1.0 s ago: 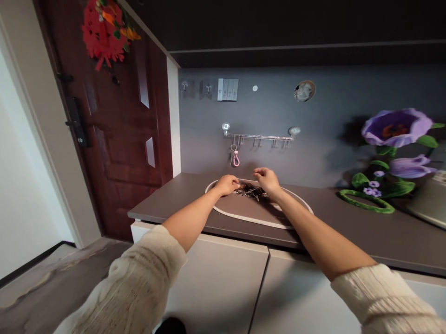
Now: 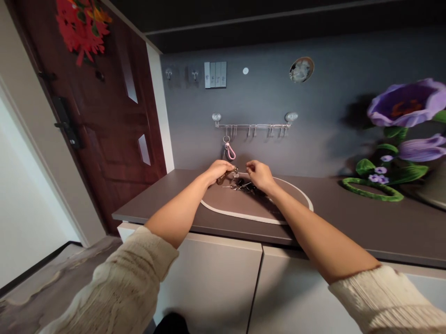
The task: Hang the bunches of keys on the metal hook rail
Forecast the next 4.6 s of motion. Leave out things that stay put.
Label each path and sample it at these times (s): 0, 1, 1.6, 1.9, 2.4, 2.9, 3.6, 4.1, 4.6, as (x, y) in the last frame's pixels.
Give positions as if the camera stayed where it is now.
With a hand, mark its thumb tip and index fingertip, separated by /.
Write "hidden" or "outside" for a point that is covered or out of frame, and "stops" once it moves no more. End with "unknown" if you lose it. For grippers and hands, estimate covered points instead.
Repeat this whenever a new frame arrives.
keys with brown leather strap: (226, 175) (231, 169) (235, 174) (234, 177) (236, 172) (232, 154) (227, 147) stops
left hand: (234, 168)/(235, 170) (235, 161)/(236, 161) (239, 164)/(240, 165) (244, 164)/(243, 165) (241, 159)/(240, 161) (223, 150)/(227, 155) (215, 153)/(219, 155) (216, 154)/(220, 155) (224, 156)/(226, 157)
right hand: (249, 169)/(245, 165) (244, 165)/(242, 165) (248, 159)/(246, 162) (245, 160)/(244, 162) (244, 160)/(244, 163) (237, 141)/(239, 145) (235, 135)/(233, 139) (237, 139)/(233, 141) (234, 144)/(233, 145)

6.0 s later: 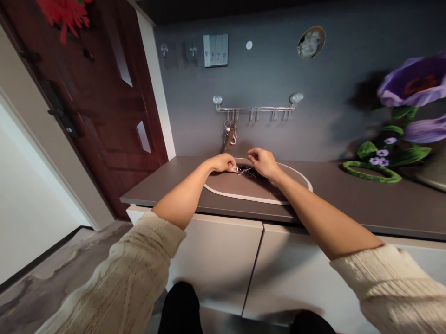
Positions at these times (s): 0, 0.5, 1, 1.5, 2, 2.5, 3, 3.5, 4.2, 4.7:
bunch of silver keys: (238, 171) (236, 163) (237, 158) (241, 156) (244, 155) (248, 155) (241, 130) (238, 130) stops
left hand: (233, 174)/(236, 170) (236, 160)/(239, 159) (239, 151)/(239, 149) (238, 151)/(239, 148) (241, 156)/(241, 152) (240, 152)/(241, 155) (230, 145)/(232, 148) (229, 144)/(231, 147) (228, 143)/(230, 146) (232, 146)/(234, 149)
right hand: (249, 157)/(245, 154) (247, 158)/(244, 156) (241, 156)/(239, 157) (242, 155)/(243, 156) (248, 150)/(249, 152) (252, 146)/(253, 148) (246, 122)/(246, 123) unknown

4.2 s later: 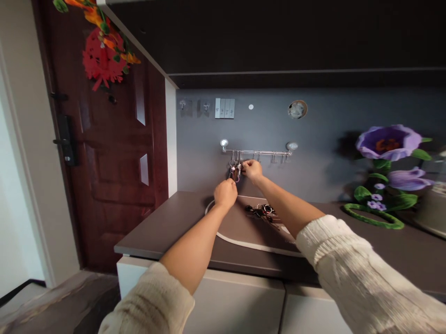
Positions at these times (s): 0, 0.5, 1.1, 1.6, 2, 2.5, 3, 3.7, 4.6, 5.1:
small black-headed keys: hidden hidden (250, 213) (250, 213) (247, 207) (249, 201) (250, 200) (256, 192) (245, 163) (244, 166)
left hand: (233, 183)/(234, 185) (237, 186)/(238, 188) (249, 203)/(246, 204) (244, 206)/(245, 210) (243, 199)/(244, 200) (245, 193)/(247, 194) (248, 193)/(249, 194) (244, 191)/(246, 193) (235, 187)/(238, 191) (234, 187)/(238, 190)
right hand: (243, 164)/(242, 165) (246, 166)/(244, 166) (256, 191)/(254, 190) (254, 202)/(251, 201) (253, 202)/(250, 201) (252, 196)/(249, 197) (251, 194)/(251, 196) (257, 187)/(257, 189) (247, 159)/(244, 160) (246, 162)/(244, 162)

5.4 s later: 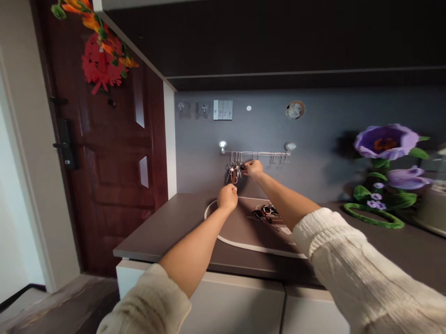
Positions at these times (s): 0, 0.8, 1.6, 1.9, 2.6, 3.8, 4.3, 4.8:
keys with black fob: hidden (259, 216) (259, 216) (256, 216) (253, 209) (257, 204) (255, 188) (254, 166)
left hand: (234, 189)/(238, 192) (245, 197)/(246, 196) (252, 216)/(252, 215) (250, 210)/(250, 213) (246, 199)/(247, 201) (256, 197)/(253, 196) (249, 189)/(249, 190) (245, 196)/(247, 197)
right hand: (245, 165)/(243, 166) (255, 181)/(253, 181) (261, 204)/(256, 202) (261, 205)/(256, 202) (261, 204)/(255, 202) (258, 197)/(257, 199) (257, 183)/(257, 185) (256, 162)/(255, 163)

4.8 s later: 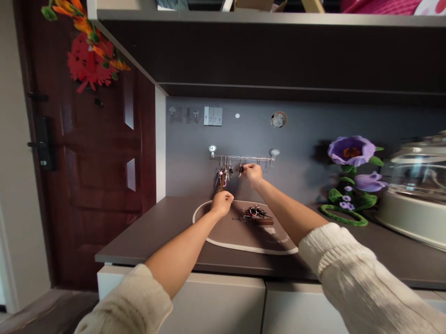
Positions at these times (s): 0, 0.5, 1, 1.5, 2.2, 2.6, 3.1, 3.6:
silver keys on small ring: hidden (239, 218) (239, 218) (239, 218) (239, 218) (239, 218) (235, 215) (239, 206)
left hand: (232, 198)/(234, 200) (231, 198)/(234, 200) (231, 198)/(234, 200) (232, 199)/(234, 200) (241, 211)/(243, 209) (240, 217)/(244, 216) (236, 210)/(237, 211) (238, 202)/(237, 201)
right hand: (243, 166)/(242, 167) (241, 165)/(240, 166) (242, 167)/(242, 167) (242, 171)/(242, 171) (247, 187)/(246, 188) (250, 203)/(247, 204) (247, 208)/(243, 207) (242, 206)/(240, 210)

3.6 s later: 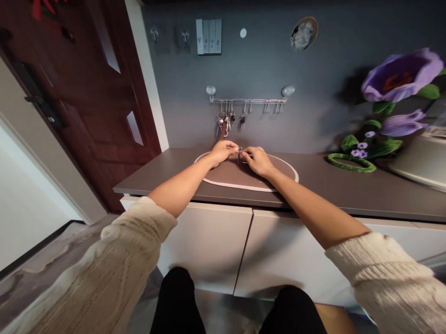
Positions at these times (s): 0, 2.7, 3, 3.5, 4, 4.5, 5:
silver keys on small ring: (240, 153) hidden (251, 122) stops
left hand: (239, 150)/(239, 149) (240, 147)/(242, 150) (240, 147)/(241, 150) (242, 150)/(243, 151) (244, 157)/(245, 158) (245, 163)/(246, 163) (242, 157)/(245, 159)

